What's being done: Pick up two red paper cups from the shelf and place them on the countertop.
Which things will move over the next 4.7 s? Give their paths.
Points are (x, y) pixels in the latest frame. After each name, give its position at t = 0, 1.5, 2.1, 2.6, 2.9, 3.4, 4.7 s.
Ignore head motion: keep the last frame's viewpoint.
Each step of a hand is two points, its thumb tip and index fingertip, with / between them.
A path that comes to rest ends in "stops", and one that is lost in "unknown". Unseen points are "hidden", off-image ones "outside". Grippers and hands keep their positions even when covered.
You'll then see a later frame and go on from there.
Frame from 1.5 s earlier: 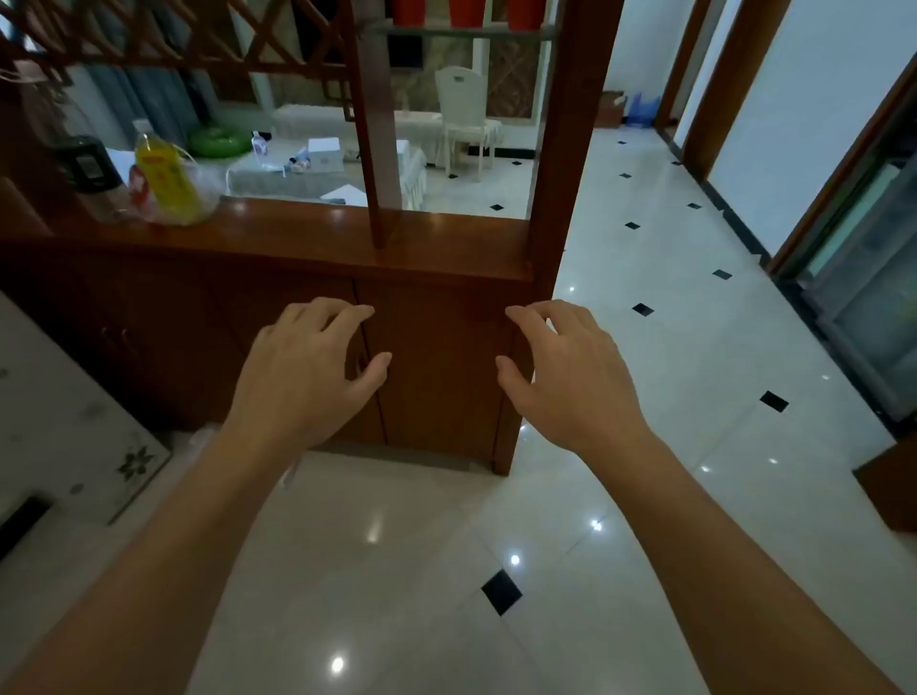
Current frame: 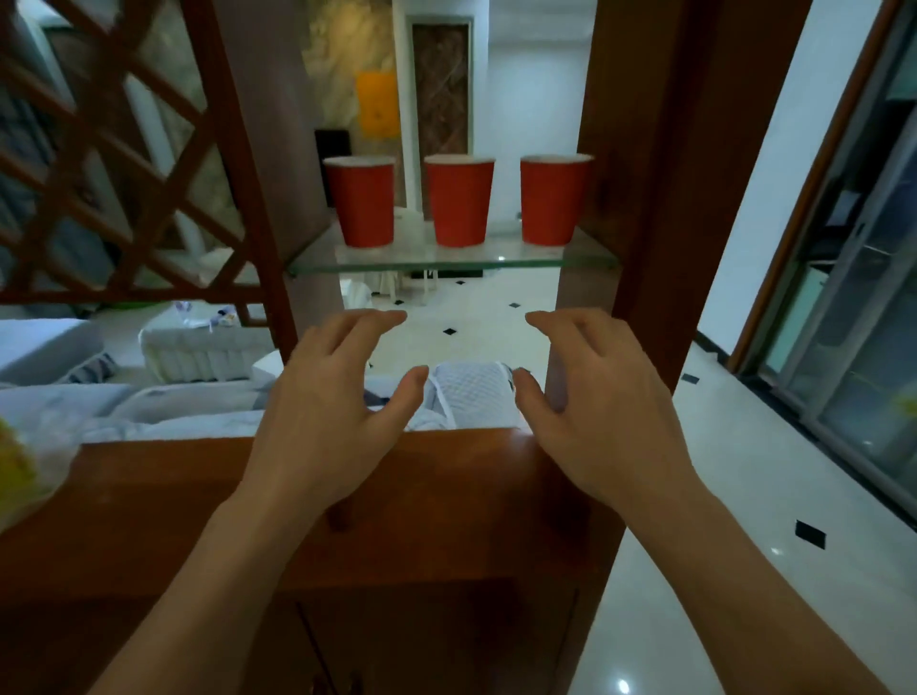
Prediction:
red paper cup: (458, 201) (462, 190) (237, 382) outside hidden hidden hidden
red paper cup: (553, 201) (552, 184) (400, 353) outside outside hidden hidden
left hand: (424, 369)/(405, 312) (500, 176)/(447, 146) (271, 394)/(203, 335) outside unknown
right hand: (514, 374)/(531, 320) (517, 181)/(578, 145) (357, 387)/(411, 309) outside outside unknown

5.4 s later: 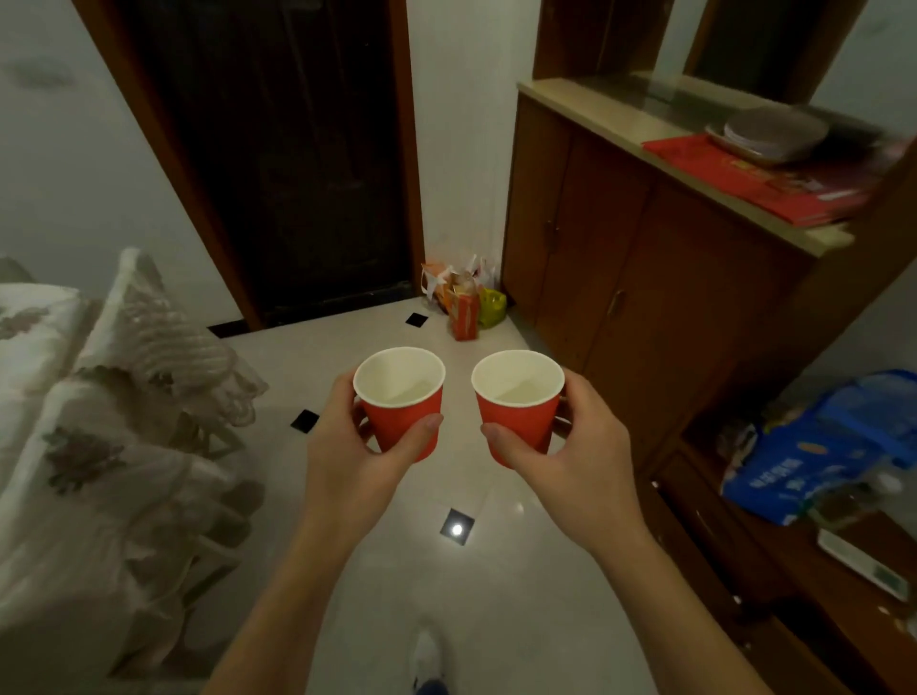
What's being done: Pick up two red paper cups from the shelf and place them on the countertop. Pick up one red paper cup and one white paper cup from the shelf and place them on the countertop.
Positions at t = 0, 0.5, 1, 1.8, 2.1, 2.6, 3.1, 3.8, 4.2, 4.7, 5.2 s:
red paper cup: (401, 400) (393, 213) (445, 135) (458, 84) (484, 68) (574, 70) (637, 78) (656, 97) stops
red paper cup: (517, 403) (462, 218) (494, 143) (493, 88) (518, 74) (608, 80) (667, 92) (680, 104) stops
left hand: (436, 430)/(384, 361) (410, 230)/(385, 198) (459, 149)/(441, 122) (466, 86)/(457, 79) (488, 71)/(486, 62) (574, 73)/(581, 65) (633, 84)/(644, 74) (650, 105)/(658, 93) (645, 106)/(656, 99) (626, 112)/(635, 110) (602, 111)/(621, 111)
right hand: (491, 433)/(537, 360) (439, 225)/(477, 197) (478, 144)/(503, 130) (480, 87)/(501, 76) (504, 73)/(527, 63) (591, 76)/(622, 71) (649, 91)/(678, 84) (658, 105)/(691, 98) (654, 111)/(690, 98) (656, 130)/(678, 131) (614, 124)/(638, 124)

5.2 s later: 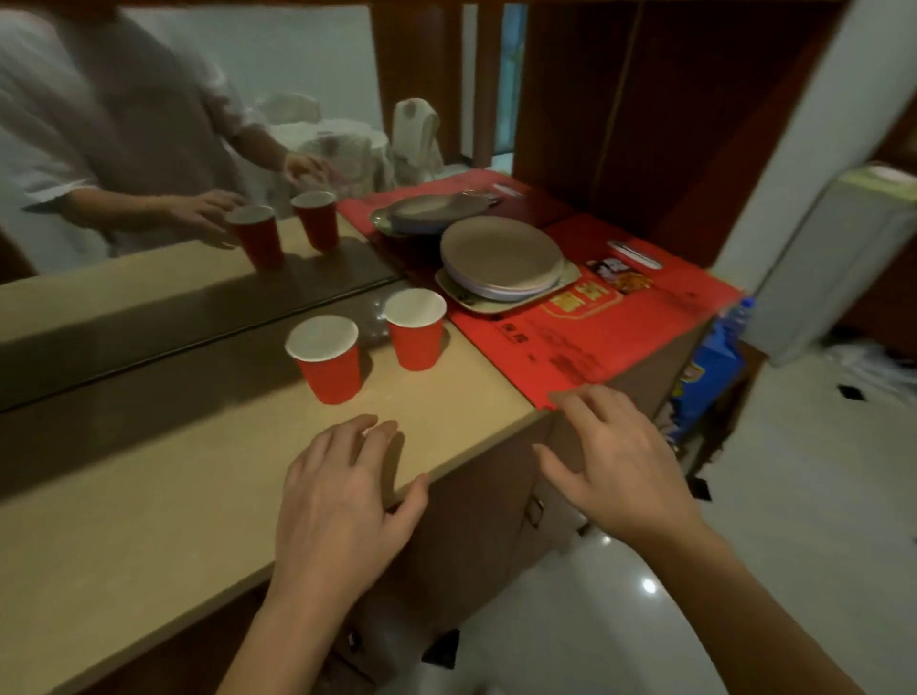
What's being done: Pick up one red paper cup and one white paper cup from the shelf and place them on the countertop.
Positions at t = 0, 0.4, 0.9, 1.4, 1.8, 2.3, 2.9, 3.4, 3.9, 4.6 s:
left hand: (421, 478)/(391, 432) (639, 556)/(609, 486) outside outside outside outside outside outside outside outside
right hand: (540, 450)/(553, 401) (802, 595)/(823, 537) outside outside outside outside outside outside outside outside

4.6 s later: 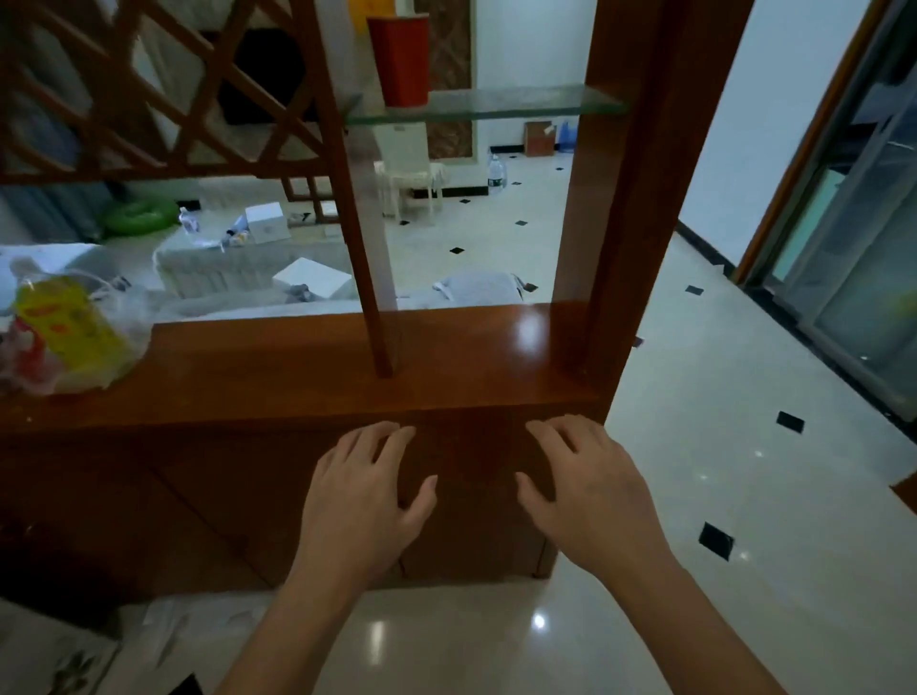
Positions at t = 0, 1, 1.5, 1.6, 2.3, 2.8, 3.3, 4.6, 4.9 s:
red paper cup: (401, 60) (401, 60) (403, 67) (398, 71) outside outside outside outside (36, 106)
white paper cup: hidden hidden outside outside outside outside outside (137, 116) outside
left hand: (436, 479)/(410, 432) (400, 175)/(382, 111) (395, 187)/(385, 127) (394, 192)/(386, 129) outside outside outside outside outside
right hand: (519, 476)/(532, 432) (411, 48)/outside (367, 57)/(410, 33) (366, 55)/(403, 35) outside outside outside outside outside

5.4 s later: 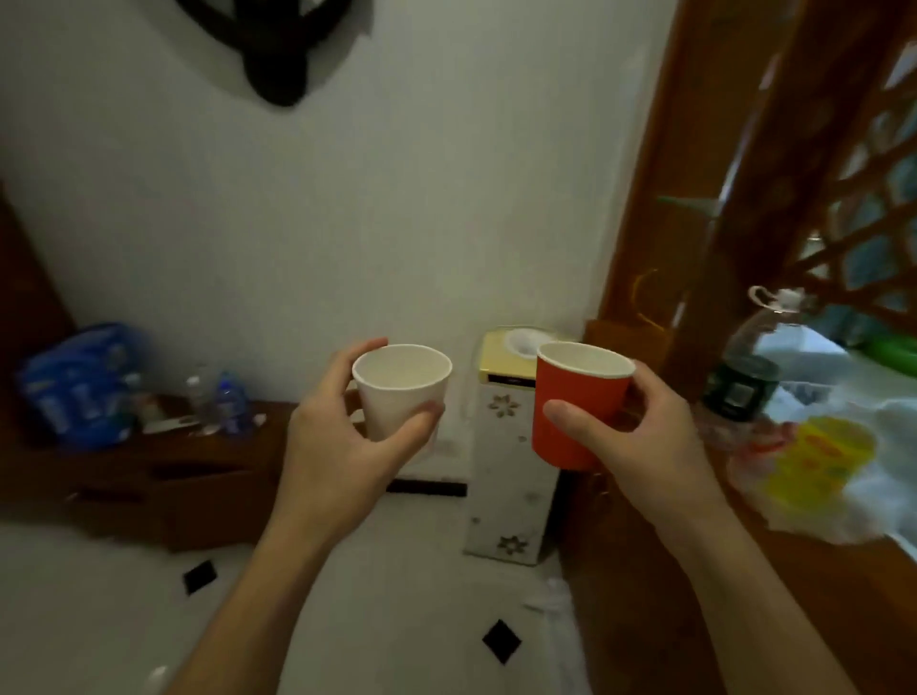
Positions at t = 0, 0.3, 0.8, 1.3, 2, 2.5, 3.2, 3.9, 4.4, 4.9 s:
red paper cup: (577, 404) (411, 419) (79, 557) outside outside outside outside outside outside outside
white paper cup: (401, 397) (243, 471) outside outside outside outside outside outside outside outside
left hand: (440, 417)/(390, 340) (287, 469)/(212, 414) outside outside outside outside outside outside outside outside
right hand: (556, 416)/(588, 348) (394, 441)/(408, 375) (46, 598)/(73, 493) outside outside outside outside outside outside outside

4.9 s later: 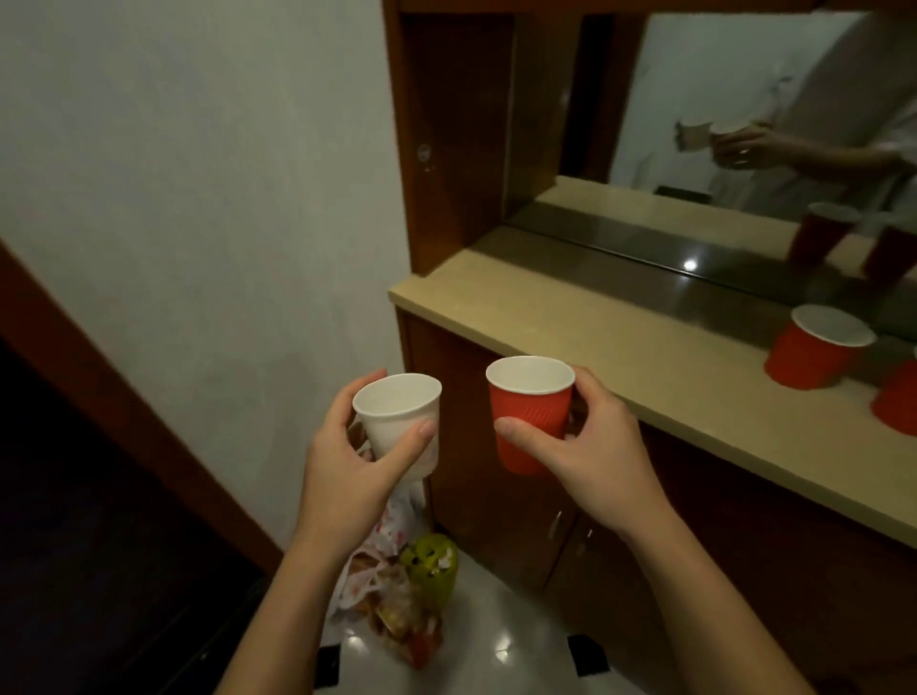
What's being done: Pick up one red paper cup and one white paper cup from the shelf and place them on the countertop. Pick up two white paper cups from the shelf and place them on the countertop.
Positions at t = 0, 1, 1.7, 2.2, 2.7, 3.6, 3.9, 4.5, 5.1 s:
red paper cup: (529, 413) (715, 299) (705, 306) (705, 310) (705, 310) hidden hidden hidden hidden
white paper cup: (400, 423) (622, 277) (620, 282) (623, 284) (623, 284) hidden hidden hidden hidden
left hand: (428, 433)/(389, 374) (639, 296)/(621, 260) (632, 306)/(618, 275) (590, 325)/(581, 299) (661, 374)/(669, 348) unknown
right hand: (504, 427)/(534, 365) (683, 303)/(730, 290) (669, 321)/(718, 306) (689, 351)/(728, 333) (728, 416)/(766, 405) unknown

